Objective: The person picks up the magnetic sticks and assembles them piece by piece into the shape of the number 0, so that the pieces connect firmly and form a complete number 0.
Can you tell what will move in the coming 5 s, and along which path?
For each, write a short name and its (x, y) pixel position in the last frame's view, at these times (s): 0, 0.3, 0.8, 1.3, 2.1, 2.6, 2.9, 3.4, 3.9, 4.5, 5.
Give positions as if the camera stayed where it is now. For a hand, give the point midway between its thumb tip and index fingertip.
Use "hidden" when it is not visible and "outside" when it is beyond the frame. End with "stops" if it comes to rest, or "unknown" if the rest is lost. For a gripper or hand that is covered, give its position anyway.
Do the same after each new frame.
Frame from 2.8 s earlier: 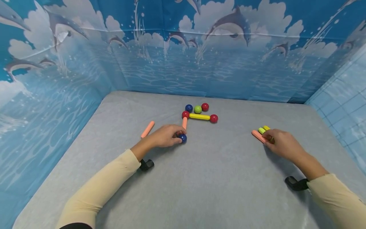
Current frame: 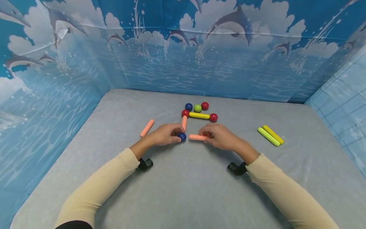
red magnetic ball: (205, 106) (205, 106) (205, 106) (205, 106) (205, 106) (208, 107) (210, 108) (216, 109) (231, 113) (232, 140) (222, 138)
right hand: (206, 139) (203, 139) (203, 139) (203, 140) (213, 106) (213, 106) (214, 107) (221, 108) (233, 115) (234, 142) (226, 139)

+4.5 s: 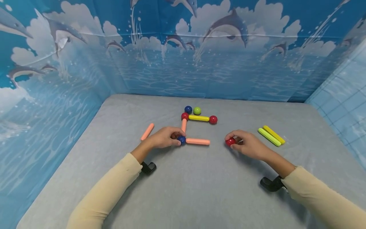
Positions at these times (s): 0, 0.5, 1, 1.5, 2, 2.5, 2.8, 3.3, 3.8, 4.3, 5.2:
salmon pink magnetic stick: (198, 141) (198, 141) (198, 141) (198, 141) (199, 141) (198, 141) (198, 141) (198, 141) (198, 141) (198, 141) (193, 149)
red magnetic ball: (230, 142) (221, 140) (220, 140) (215, 141) (215, 144) (215, 144) (215, 143) (214, 143) (214, 143) (214, 143) (205, 156)
right hand: (233, 143) (225, 140) (224, 140) (219, 141) (219, 144) (219, 143) (219, 143) (222, 141) (232, 137) (246, 135) (202, 157)

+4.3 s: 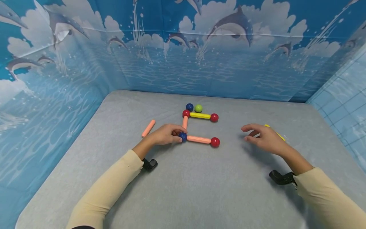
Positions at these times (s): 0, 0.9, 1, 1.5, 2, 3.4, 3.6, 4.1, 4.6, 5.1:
salmon pink magnetic stick: (199, 139) (195, 148) (191, 151) (173, 152) (173, 150) (180, 154) stops
red magnetic ball: (215, 142) (207, 155) (199, 166) (163, 164) (162, 163) (175, 167) stops
left hand: (190, 137) (191, 137) (191, 137) (190, 135) (180, 152) (185, 150) (183, 152) (175, 153) (161, 127) (157, 126)
right hand: (248, 135) (204, 156) (199, 158) (188, 158) (198, 151) (206, 138) (216, 135) (221, 131) (195, 135) (193, 132)

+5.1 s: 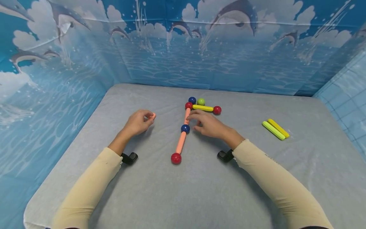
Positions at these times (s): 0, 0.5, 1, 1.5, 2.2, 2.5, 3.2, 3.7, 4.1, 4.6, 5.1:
salmon pink magnetic stick: (151, 120) (150, 121) (149, 121) (150, 122) (175, 132) (189, 146) (196, 159) (195, 160) (195, 161) (197, 162) (198, 162)
left hand: (160, 118) (157, 117) (154, 117) (155, 121) (177, 134) (191, 148) (199, 160) (198, 161) (187, 151) (187, 157) (188, 158)
right hand: (195, 125) (197, 108) (195, 108) (194, 108) (194, 107) (195, 108) (195, 108) (196, 109) (208, 124) (207, 165) (209, 165)

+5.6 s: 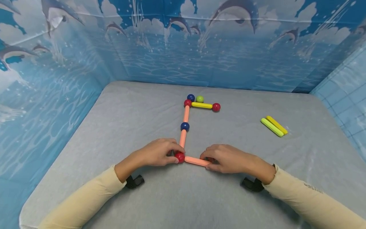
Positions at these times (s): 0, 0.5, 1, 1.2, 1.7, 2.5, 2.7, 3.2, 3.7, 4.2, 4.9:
green magnetic ball: (200, 99) (200, 99) (200, 99) (200, 99) (200, 99) (200, 99) (200, 95) (208, 94) (222, 114) (230, 140) (227, 155)
right hand: (208, 164) (211, 156) (215, 117) (211, 107) (208, 96) (205, 98) (205, 95) (210, 95) (225, 116) (234, 142) (231, 156)

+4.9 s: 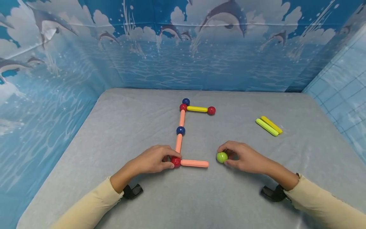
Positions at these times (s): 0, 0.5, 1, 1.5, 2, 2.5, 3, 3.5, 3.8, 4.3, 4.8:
green magnetic ball: (222, 157) (218, 160) (216, 164) stops
lime green magnetic stick: (267, 127) (267, 127) (267, 127) (267, 127) (267, 127) (267, 127) (267, 127) (261, 127) (262, 131) (249, 131) (230, 139)
left hand: (184, 163) (184, 162) (186, 163) (187, 163) (185, 139) (191, 131) stops
right hand: (226, 158) (223, 162) (220, 165) (222, 166) (226, 159) (271, 129) (273, 128) (269, 128) (266, 129) (251, 126) (233, 132)

